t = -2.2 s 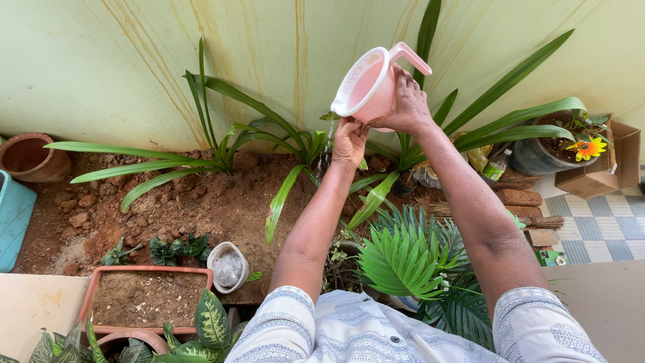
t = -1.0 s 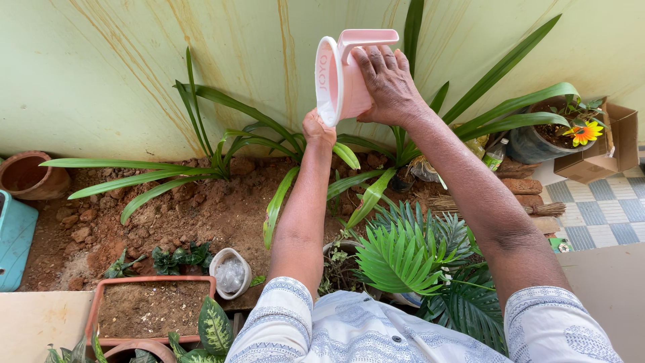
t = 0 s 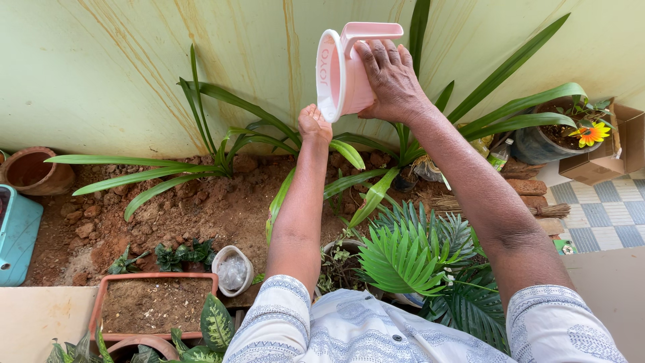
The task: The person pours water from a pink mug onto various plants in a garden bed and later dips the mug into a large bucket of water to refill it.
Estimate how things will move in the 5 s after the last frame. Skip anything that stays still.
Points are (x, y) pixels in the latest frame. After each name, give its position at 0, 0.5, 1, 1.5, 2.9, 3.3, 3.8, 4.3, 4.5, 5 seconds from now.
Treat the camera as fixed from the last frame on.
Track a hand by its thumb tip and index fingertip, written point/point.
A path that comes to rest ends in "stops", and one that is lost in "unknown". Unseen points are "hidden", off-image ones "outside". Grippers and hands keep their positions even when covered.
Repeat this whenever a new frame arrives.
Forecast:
pink plastic mug with white rim: (347, 75) (342, 75) (339, 78) (335, 74) (337, 79) (343, 91) (345, 115) (375, 149) (402, 165) (436, 203)
left hand: (308, 106)/(313, 105) (306, 104)/(314, 101) (309, 103)/(316, 96) (305, 104)/(313, 98) (304, 100)/(315, 89) (324, 109)/(318, 92) (316, 120)/(310, 107) (346, 148)/(345, 132) (372, 161)/(372, 143) (406, 190)/(409, 171)
right hand: (359, 117)/(360, 43) (357, 115)/(356, 45) (353, 117)/(351, 48) (351, 111)/(347, 44) (351, 118)/(348, 49) (355, 134)/(365, 66) (372, 125)/(383, 106) (405, 161)/(409, 157) (433, 182)/(435, 178) (465, 229)/(467, 224)

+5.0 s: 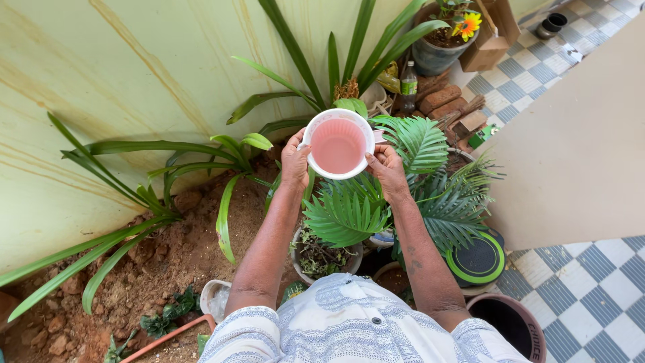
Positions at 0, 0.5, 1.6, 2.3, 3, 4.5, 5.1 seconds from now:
pink plastic mug with white rim: (339, 144) (363, 158) (459, 179) (546, 206) (558, 216) outside outside
left hand: (311, 146)/(307, 129) (338, 160)/(334, 141) (429, 184)/(424, 156) (511, 206)/(508, 176) (525, 213)/(522, 184) outside outside/(644, 235)
right hand: (368, 153)/(370, 148) (387, 175)/(394, 161) (483, 212)/(493, 184) (573, 246)/(586, 217) (573, 254)/(592, 234) outside outside

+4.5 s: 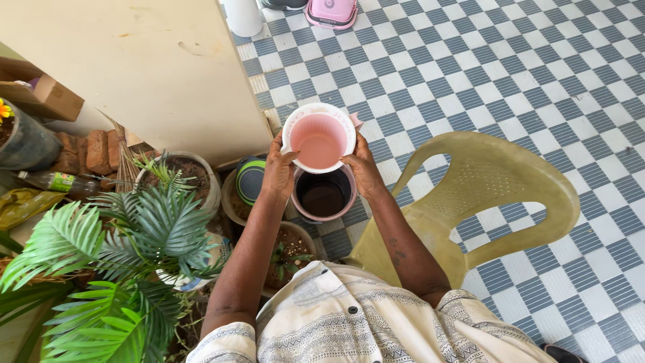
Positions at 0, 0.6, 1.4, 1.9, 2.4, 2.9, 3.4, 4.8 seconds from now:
pink plastic mug with white rim: (319, 138) (314, 136) (286, 139) (282, 162) (249, 180) (256, 185) (265, 204) (293, 248)
left hand: (299, 153)/(287, 129) (294, 151)/(280, 131) (263, 153)/(253, 132) (252, 165)/(253, 150) (229, 197)/(215, 176) (239, 204)/(223, 186) (249, 225)/(230, 209) (274, 270)/(253, 253)
right hand: (343, 158)/(348, 130) (338, 155)/(340, 126) (310, 159)/(317, 129) (305, 163)/(307, 160) (276, 174)/(278, 172) (287, 170)/(296, 159) (292, 182)/(289, 164) (328, 221)/(317, 204)

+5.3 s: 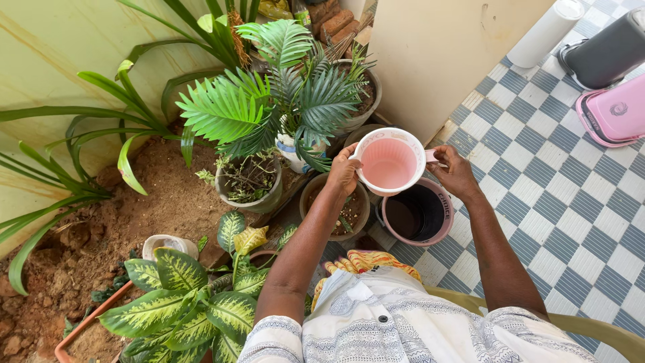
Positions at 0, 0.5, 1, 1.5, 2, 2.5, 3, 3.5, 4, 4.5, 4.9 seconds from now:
pink plastic mug with white rim: (390, 161) (419, 191) (407, 234) (389, 283) (384, 305) (389, 304) (388, 304) (390, 300) (396, 297) (406, 303) (408, 302)
left hand: (362, 163)/(360, 144) (390, 188)/(390, 170) (384, 229)/(383, 214) (366, 280)/(368, 264) (365, 301)/(363, 287) (374, 298)/(365, 288) (382, 298)/(366, 286) (393, 302)/(379, 287) (399, 296)/(383, 284) (409, 301)/(393, 289) (411, 300)/(395, 287)
right hand: (428, 166)/(433, 152) (458, 197)/(463, 183) (441, 245)/(443, 233) (422, 296)/(423, 283) (414, 320)/(416, 307) (417, 315)/(417, 302) (411, 308)/(413, 302) (409, 303)/(409, 295) (418, 306)/(416, 294) (427, 308)/(427, 299) (427, 306)/(429, 299)

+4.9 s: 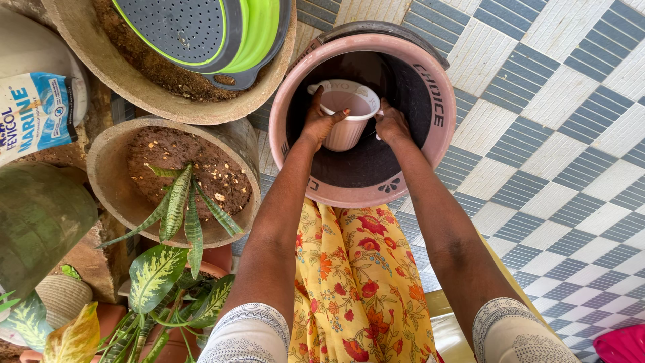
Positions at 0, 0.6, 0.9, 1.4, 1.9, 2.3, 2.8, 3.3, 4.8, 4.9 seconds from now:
pink plastic mug with white rim: (346, 114) (345, 116) (328, 144) (315, 222) (240, 336) outside hidden hidden hidden hidden
left hand: (350, 114)/(321, 87) (340, 135)/(314, 100) (319, 172)/(293, 132) (299, 271)/(259, 218) outside outside unknown
right hand: (380, 117)/(384, 99) (380, 133)/(380, 116) (366, 166)/(367, 148) (363, 247)/(373, 222) (330, 350)/(345, 305) outside unknown

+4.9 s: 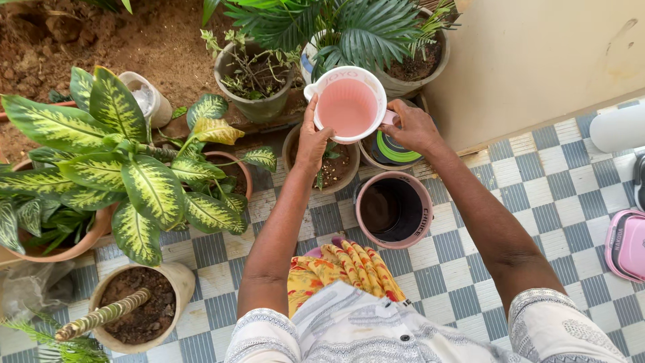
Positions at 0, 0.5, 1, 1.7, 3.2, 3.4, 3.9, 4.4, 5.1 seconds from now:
pink plastic mug with white rim: (348, 104) (334, 104) (333, 92) (356, 58) (379, 29) (379, 29) (378, 31) (375, 32) (374, 34)
left hand: (334, 132)/(316, 94) (323, 129)/(295, 95) (321, 112)/(304, 86) (343, 79)/(326, 55) (369, 50)/(355, 31) (369, 51)/(356, 33) (366, 53)/(358, 35) (363, 56)/(354, 38) (362, 58)/(354, 41)
right hand: (380, 128)/(389, 109) (364, 123)/(371, 106) (362, 105)/(364, 91) (384, 64)/(388, 52) (401, 27)/(410, 6) (401, 28)/(410, 8) (403, 32)/(405, 9) (399, 29)/(401, 10) (397, 30)/(399, 12)

